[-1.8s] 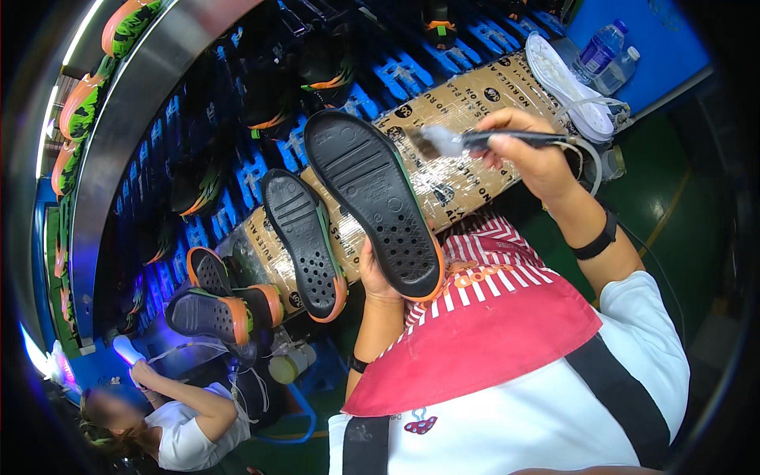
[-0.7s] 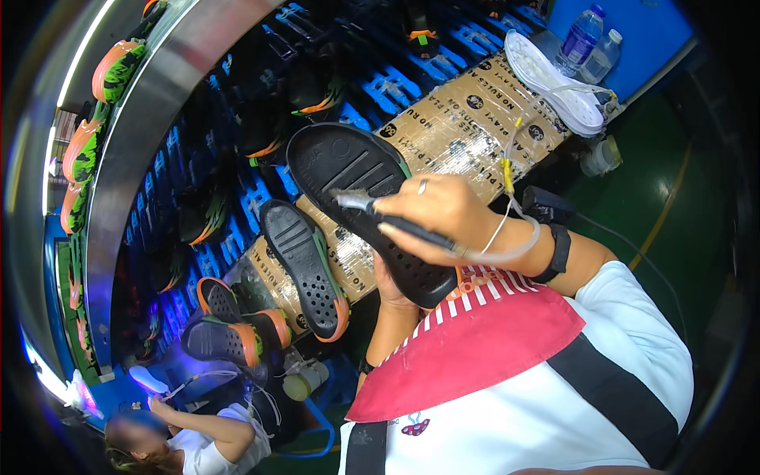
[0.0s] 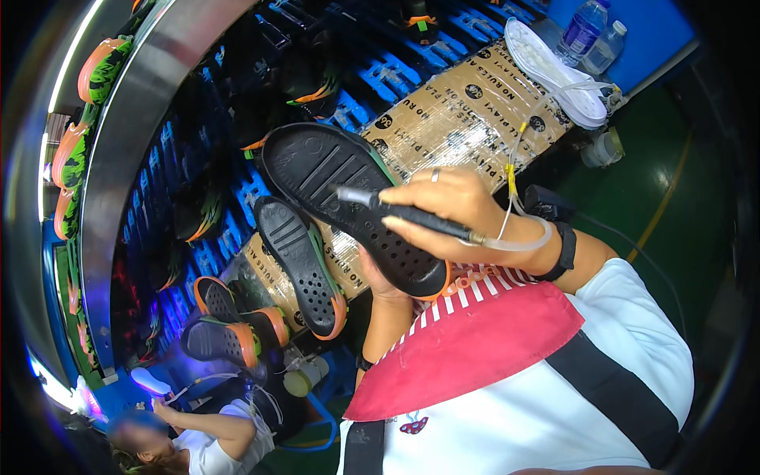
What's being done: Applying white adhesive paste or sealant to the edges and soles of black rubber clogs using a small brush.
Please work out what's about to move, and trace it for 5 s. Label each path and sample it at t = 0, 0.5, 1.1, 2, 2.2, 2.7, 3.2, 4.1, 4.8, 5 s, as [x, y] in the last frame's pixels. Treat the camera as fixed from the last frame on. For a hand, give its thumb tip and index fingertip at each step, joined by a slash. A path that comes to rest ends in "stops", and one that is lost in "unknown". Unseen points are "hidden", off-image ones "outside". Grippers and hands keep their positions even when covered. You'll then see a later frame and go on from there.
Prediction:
black sole with orange and green trim: [356, 209] [362, 205] [361, 209] [321, 202] [307, 207] [286, 207] [338, 180] [428, 196] [296, 180] [347, 213]
glue brush with feed tube: [404, 213] [395, 249] [409, 210] [407, 244] [416, 278] [418, 254] [444, 276] [445, 263] [453, 212] [459, 185]
left hand: [357, 239]/[385, 206] [360, 243]/[394, 207] [360, 238]/[389, 208] [329, 239]/[364, 198] [312, 239]/[339, 193] [291, 254]/[322, 193] [299, 236]/[332, 196] [387, 201]/[404, 193] [302, 222]/[308, 190] [286, 246]/[321, 205]
right hand: [399, 224]/[392, 203] [390, 255]/[383, 238] [409, 221]/[397, 203] [404, 261]/[393, 247] [410, 294]/[394, 282] [419, 265]/[405, 253] [442, 287]/[424, 280] [446, 274]/[427, 268] [454, 230]/[434, 211] [460, 199]/[442, 184]

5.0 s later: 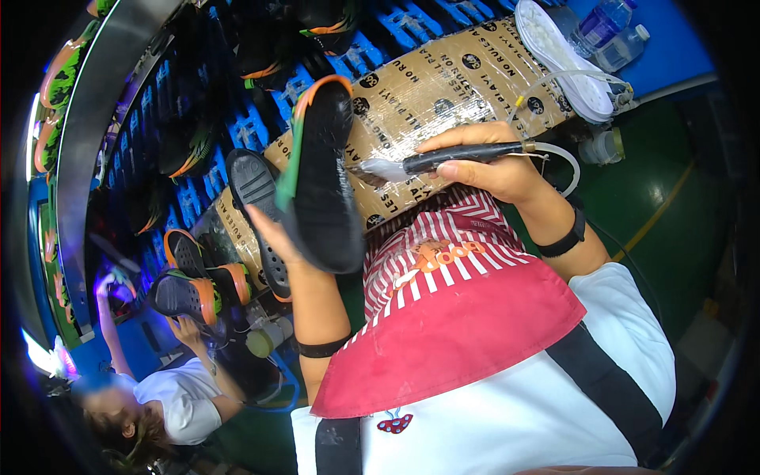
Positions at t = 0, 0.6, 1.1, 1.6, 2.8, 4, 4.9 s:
black sole with orange and green trim: [321, 172] [356, 188] [354, 187] [351, 186] [287, 166] [315, 150] [377, 191]
glue brush with feed tube: [442, 158] [421, 153] [353, 173] [359, 178] [372, 220] [412, 253] [408, 251]
left hand: [253, 203]/[294, 161] [310, 214]/[358, 168] unknown
right hand: [441, 173]/[424, 154] [403, 165]/[391, 149] [340, 184]/[334, 159] [346, 188]/[339, 167] [366, 233]/[351, 217] [413, 271]/[393, 260] [414, 265]/[395, 258]

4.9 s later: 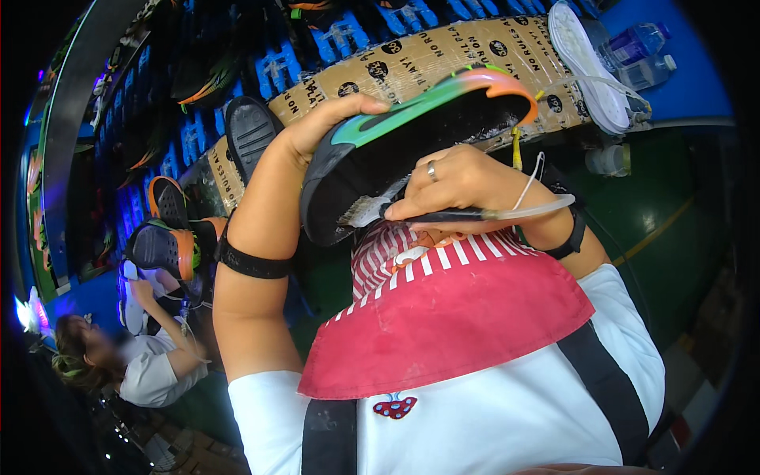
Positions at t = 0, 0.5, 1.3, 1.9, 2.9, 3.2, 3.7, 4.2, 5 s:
black sole with orange and green trim: [404, 142] [391, 154] [393, 151] [344, 127] [320, 135] stops
black sole with orange and green trim: [249, 142] [249, 142] [249, 142] [249, 142] [256, 182] [259, 178] [251, 173] [218, 187] [259, 193]
glue brush with feed tube: [422, 215] [438, 214] [441, 158] [442, 133] [448, 117] [448, 123] [462, 117] [465, 122] [445, 121]
left hand: [378, 98]/[392, 114] [364, 111]/[372, 127] [347, 125]/[376, 131] [302, 128]/[336, 114] [244, 267]/[261, 247] [241, 233]/[259, 210] [241, 234]/[270, 191] [219, 233]/[246, 189] [321, 269]/[324, 255]
right hand: [425, 231]/[407, 220] [442, 225]/[422, 218] [439, 178]/[426, 158] [436, 148]/[429, 125] [437, 131]/[429, 113] [436, 134]/[428, 118] [450, 127]/[440, 109] [460, 127]/[451, 113] [443, 128]/[436, 114]

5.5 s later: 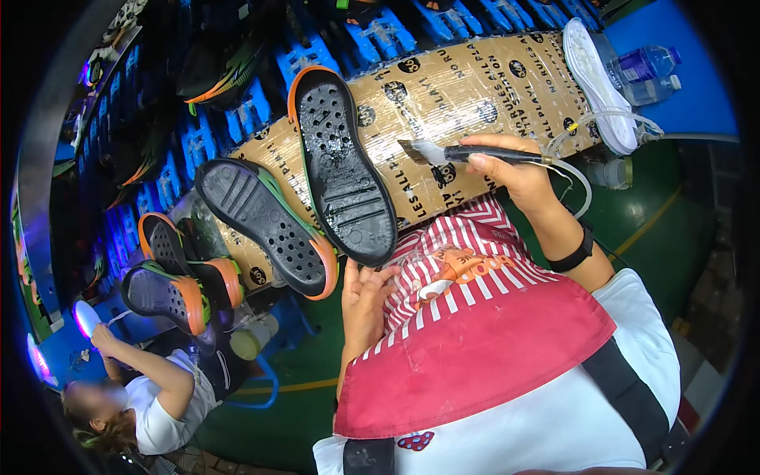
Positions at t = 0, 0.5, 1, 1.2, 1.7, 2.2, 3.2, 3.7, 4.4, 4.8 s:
black sole with orange and green trim: [340, 164] [335, 169] [337, 171] [338, 169] [342, 167] [297, 179] [303, 266] [288, 260] [196, 223] [289, 163]
glue brush with feed tube: [475, 153] [479, 144] [479, 135] [479, 133] [481, 134] [502, 122] [540, 124] [540, 130] stops
left hand: [376, 275]/[361, 246] [376, 262]/[353, 233] [390, 253]/[338, 229] [390, 255]/[335, 230] [390, 265]/[342, 238] [298, 257]/[245, 240] [137, 297]/[157, 208] [132, 300]/[152, 218] [73, 382]/[52, 284] [234, 284]/[216, 257]
right hand: [474, 161]/[464, 144] [480, 150]/[469, 135] [484, 141]/[474, 125] [483, 138]/[473, 123] [484, 140]/[473, 122] [503, 130]/[492, 111] [546, 126]/[535, 109] [542, 133]/[532, 117] stops

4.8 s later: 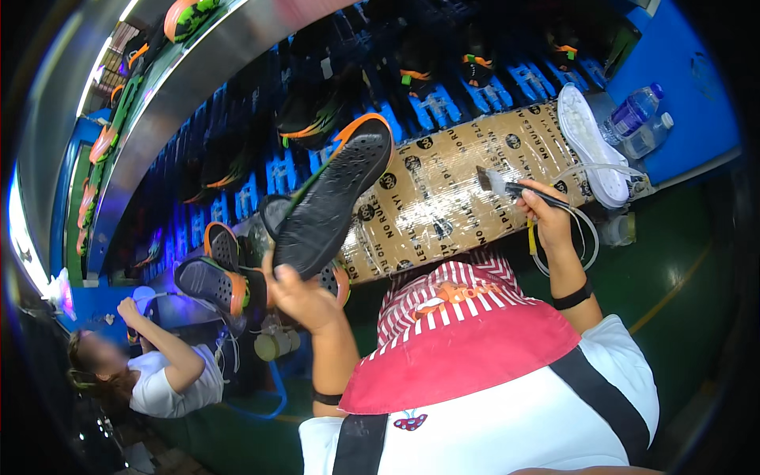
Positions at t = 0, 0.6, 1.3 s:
black sole with orange and green trim: [332, 199] [375, 214] [375, 214]
left hand: [280, 266]/[272, 250] [311, 303]/[317, 296] [293, 264]/[319, 233]

